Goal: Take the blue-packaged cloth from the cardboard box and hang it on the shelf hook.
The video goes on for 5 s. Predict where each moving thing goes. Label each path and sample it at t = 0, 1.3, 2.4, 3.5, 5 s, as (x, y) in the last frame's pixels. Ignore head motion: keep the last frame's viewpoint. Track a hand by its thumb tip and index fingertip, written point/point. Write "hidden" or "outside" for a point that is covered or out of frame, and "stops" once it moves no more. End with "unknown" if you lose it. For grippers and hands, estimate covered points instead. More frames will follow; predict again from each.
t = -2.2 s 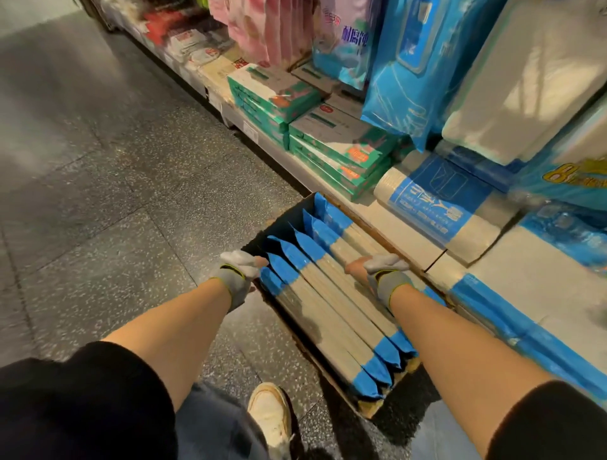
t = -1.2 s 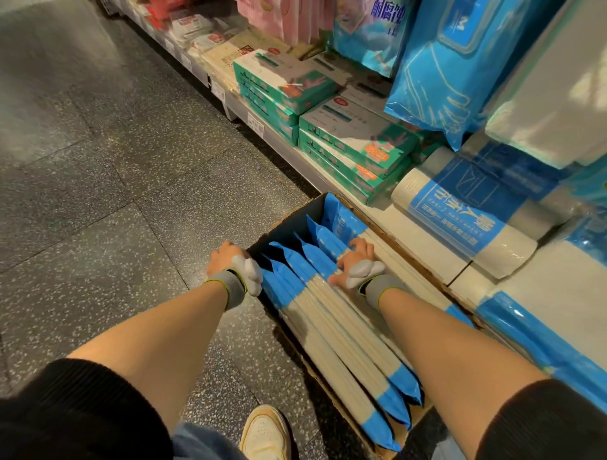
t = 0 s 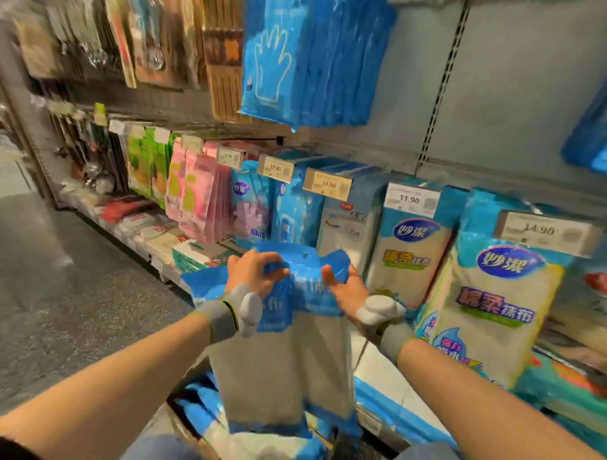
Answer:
blue-packaged white cloth: (324, 341) (385, 108) (365, 102) (397, 70) (414, 97)
blue-packaged white cloth: (254, 351) (301, 125) (295, 117) (305, 126) (365, 50)
left hand: (288, 264)/(282, 260) outside/(342, 3) (341, 15)/(337, 21) (350, 37)/(345, 43) outside
right hand: (316, 260)/(326, 262) outside outside (406, 42)/(445, 40) outside

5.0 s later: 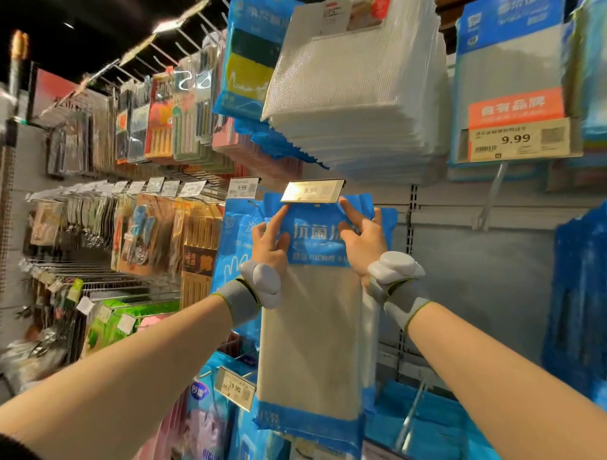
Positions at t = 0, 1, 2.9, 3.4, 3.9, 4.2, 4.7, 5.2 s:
blue-packaged white cloth: (313, 322) (325, 321) (367, 292) stops
left hand: (286, 231)/(286, 206) (297, 243)/(291, 220) outside unknown
right hand: (344, 223)/(344, 196) (328, 294)/(359, 237) outside outside outside outside outside outside

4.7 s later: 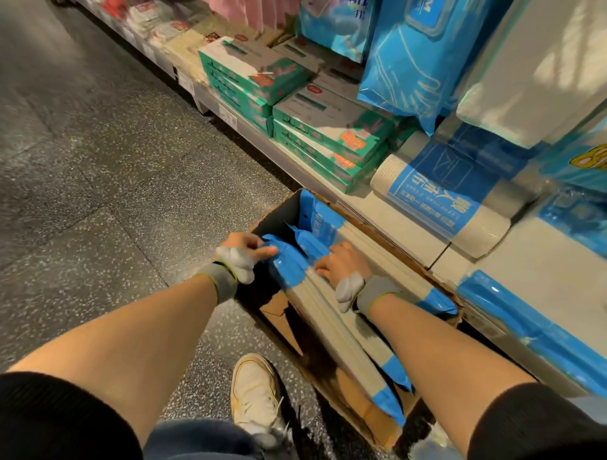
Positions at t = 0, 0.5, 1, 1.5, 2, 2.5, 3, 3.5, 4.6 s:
blue-packaged white cloth: (353, 305) (382, 299) (451, 247) hidden hidden hidden hidden hidden hidden
blue-packaged white cloth: (330, 327) (307, 310) (315, 270) hidden hidden hidden hidden hidden hidden
left hand: (273, 254)/(261, 258) (302, 208)/(287, 216) (364, 100)/(334, 65) unknown
right hand: (321, 268)/(318, 274) (337, 252)/(307, 208) (424, 161)/(455, 144) unknown

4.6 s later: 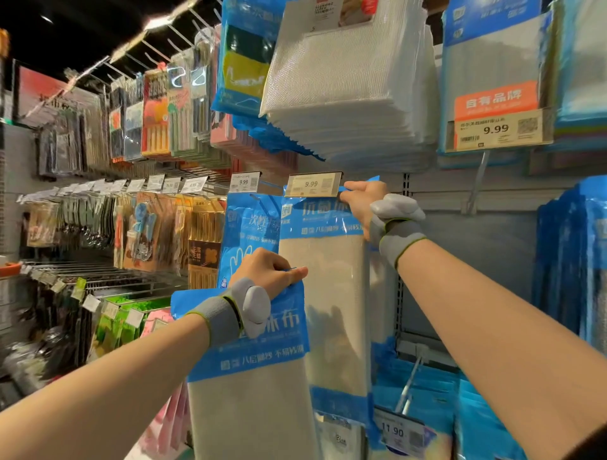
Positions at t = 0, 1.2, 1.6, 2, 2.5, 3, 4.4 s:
blue-packaged white cloth: (327, 304) (335, 305) (341, 297) (361, 277) (349, 279) stops
blue-packaged white cloth: (251, 398) (248, 381) (256, 414) (273, 397) (290, 388) (320, 335) (312, 304)
left hand: (307, 266)/(294, 286) (295, 264)/(274, 281) (300, 281)/(279, 301) (316, 282)/(290, 300) (317, 262)/(303, 285) (279, 222)/(246, 212) (284, 197)/(285, 211)
right hand: (335, 196)/(342, 184) (349, 205)/(359, 204) (335, 264)/(350, 277) (361, 276)/(388, 267) (310, 268)/(317, 271) (331, 251)/(356, 227) (332, 184)/(340, 186)

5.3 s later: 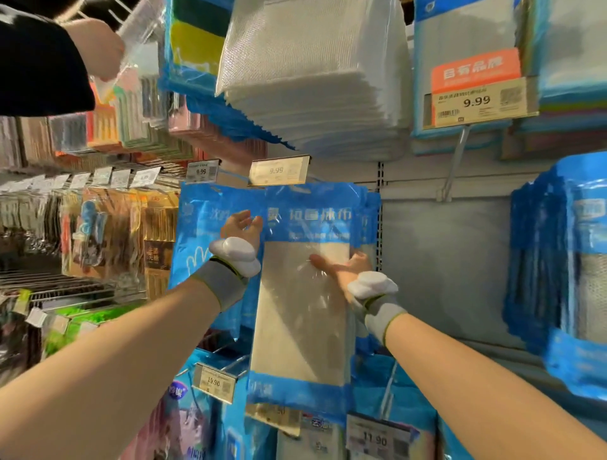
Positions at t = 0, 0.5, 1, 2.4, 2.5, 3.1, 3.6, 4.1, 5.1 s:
blue-packaged white cloth: (305, 299) (327, 281) (338, 296) stops
blue-packaged white cloth: hidden hidden hidden outside outside outside outside outside (296, 290)
left hand: (257, 216)/(249, 212) (266, 236)/(270, 236) (270, 287)/(276, 291) outside outside outside outside outside (259, 277)/(258, 266)
right hand: (306, 253)/(333, 255) (329, 253)/(362, 250) (340, 287)/(353, 281) outside outside outside outside outside (308, 220)/(311, 224)

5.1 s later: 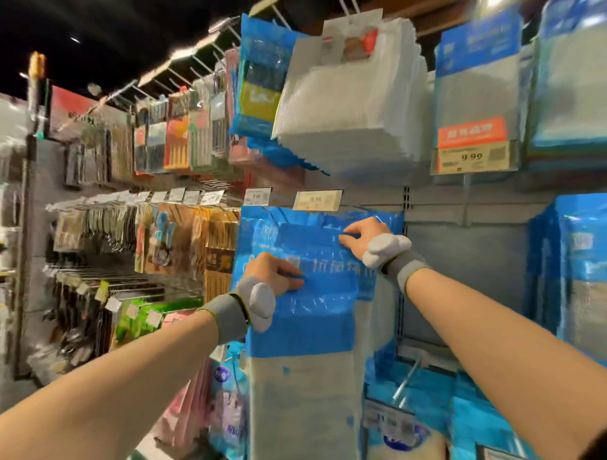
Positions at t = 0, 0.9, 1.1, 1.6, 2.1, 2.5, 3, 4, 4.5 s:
blue-packaged white cloth: (327, 289) (314, 263) (318, 268) (333, 278) (347, 296) (355, 290) (362, 296) stops
blue-packaged white cloth: (303, 398) (291, 352) (289, 353) (285, 361) (282, 355) (280, 349) (298, 344) (322, 306) (316, 300)
left hand: (300, 278)/(300, 269) (292, 270)/(296, 264) (294, 270)/(297, 265) (286, 274)/(290, 269) (288, 265)/(290, 262) (284, 265)/(284, 263) (299, 247)/(297, 244) (301, 264)/(298, 242) (297, 271)/(293, 247)
right hand: (339, 237)/(341, 240) (339, 199)/(333, 197) (338, 206)/(340, 209) (325, 262)/(347, 255) (345, 254)/(371, 254) (349, 265)/(378, 262) (303, 254)/(314, 246) (355, 211)/(364, 210) (324, 269)/(348, 254)

